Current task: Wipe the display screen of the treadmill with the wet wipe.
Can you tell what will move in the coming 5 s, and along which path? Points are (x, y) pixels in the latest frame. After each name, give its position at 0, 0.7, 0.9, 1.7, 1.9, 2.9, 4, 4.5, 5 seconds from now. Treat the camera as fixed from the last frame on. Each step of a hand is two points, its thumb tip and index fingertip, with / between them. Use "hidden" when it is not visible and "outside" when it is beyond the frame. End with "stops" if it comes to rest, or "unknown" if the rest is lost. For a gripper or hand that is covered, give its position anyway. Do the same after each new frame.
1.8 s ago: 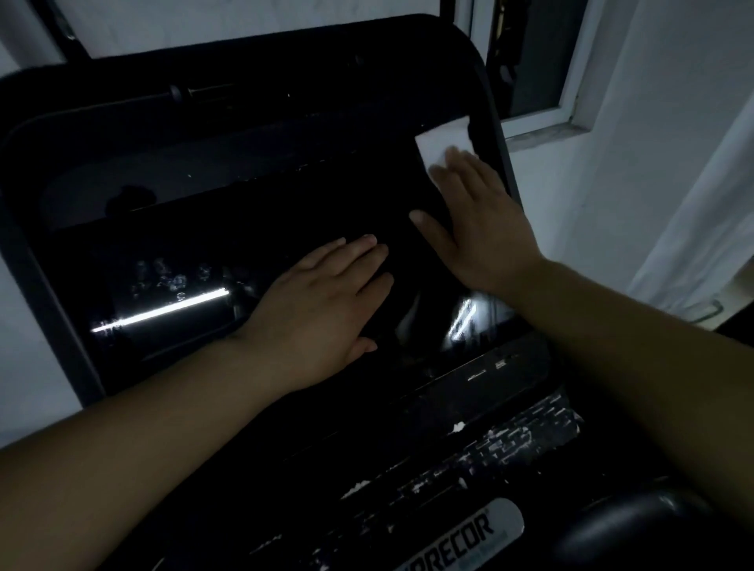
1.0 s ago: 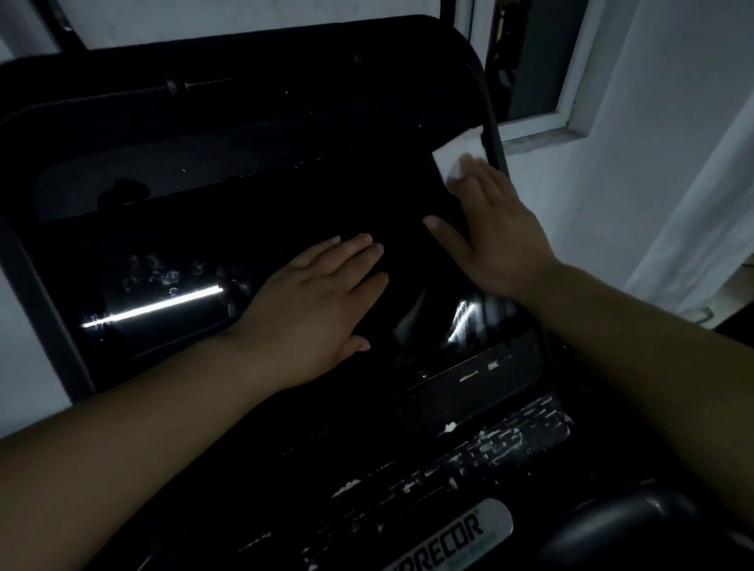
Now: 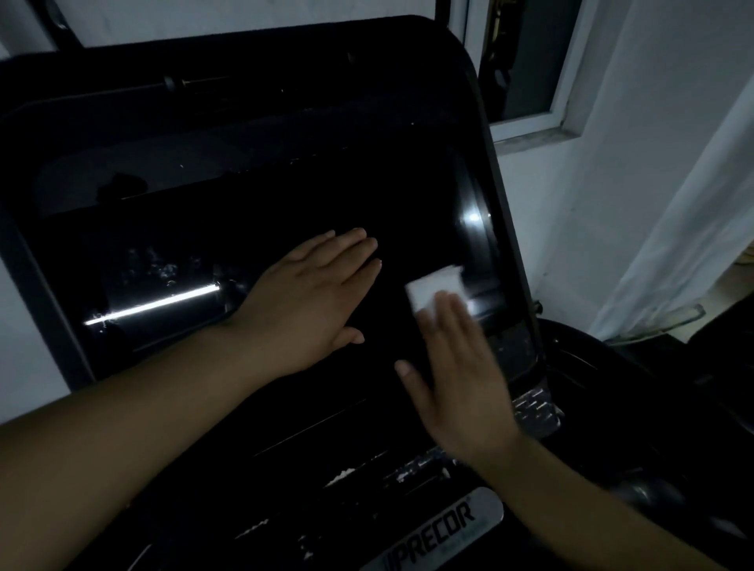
folded white wet wipe: (438, 295) (330, 366) (415, 324) (419, 329) (286, 402) (107, 279) (421, 175) (436, 195) (317, 291)
left hand: (356, 337)/(367, 257) (278, 367)/(301, 275) (257, 373)/(278, 278) (232, 387)/(247, 293) (201, 395)/(213, 302) (133, 466)/(74, 340) (209, 411)/(183, 305) (210, 406)/(193, 309) (209, 420)/(184, 310)
right hand: (402, 358)/(430, 313) (301, 449)/(324, 386) (392, 385)/(411, 341) (376, 392)/(409, 344) (248, 505)/(278, 425) (109, 352)/(110, 297) (385, 219)/(414, 195) (409, 245)/(428, 214) (344, 342)/(319, 309)

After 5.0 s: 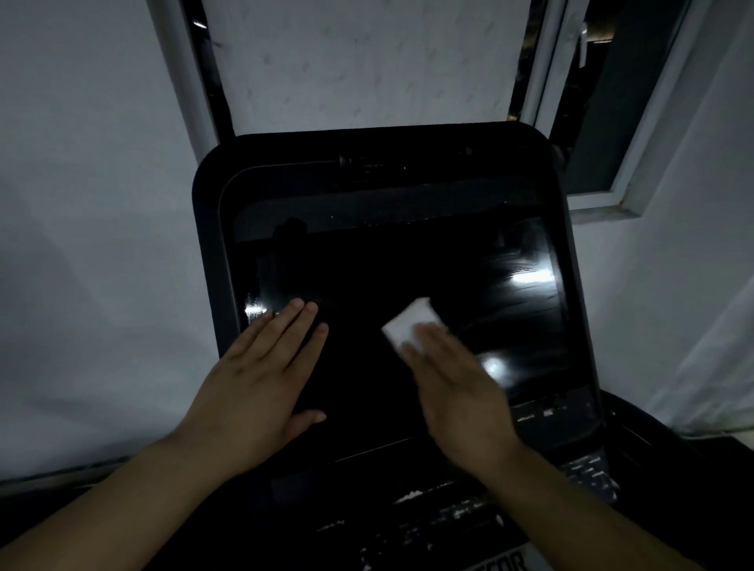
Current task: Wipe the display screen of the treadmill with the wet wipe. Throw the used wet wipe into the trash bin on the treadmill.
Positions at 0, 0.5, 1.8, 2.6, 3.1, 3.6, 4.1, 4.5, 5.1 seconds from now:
folded white wet wipe: (413, 327) (399, 354) (434, 327) (587, 377) (747, 549) outside hidden hidden hidden
left hand: (316, 419)/(314, 326) (325, 434)/(324, 335) (353, 394)/(348, 291) (431, 436)/(399, 291) outside/(554, 478) outside unknown
right hand: (430, 375)/(413, 343) (415, 393)/(398, 370) (439, 320)/(442, 322) (611, 369)/(587, 345) outside/(748, 525) outside unknown

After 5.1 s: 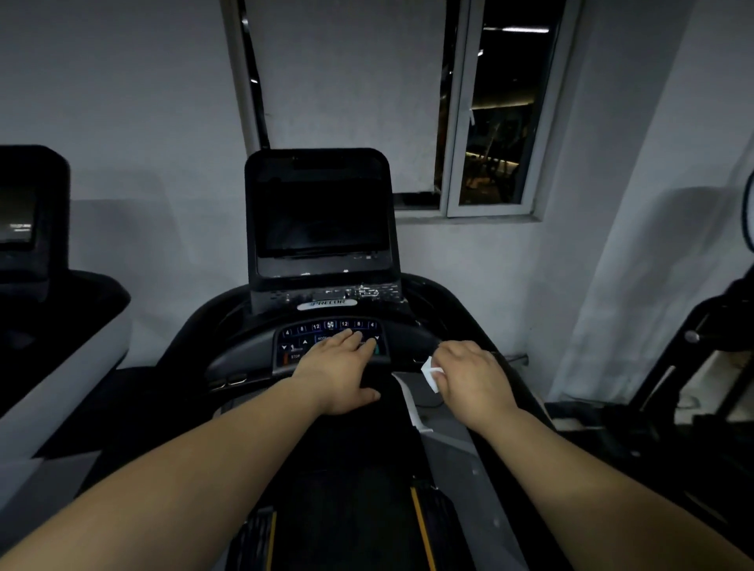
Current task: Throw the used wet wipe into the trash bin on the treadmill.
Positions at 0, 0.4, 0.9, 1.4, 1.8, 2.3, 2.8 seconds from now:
folded white wet wipe: (432, 373) (435, 435) (437, 530) outside outside outside outside
left hand: (381, 391)/(374, 332) (393, 454)/(388, 394) (397, 540)/(393, 480) outside/(398, 557) outside outside outside
right hand: (438, 376)/(439, 374) (444, 435)/(443, 431) (442, 530)/(441, 519) outside outside outside outside

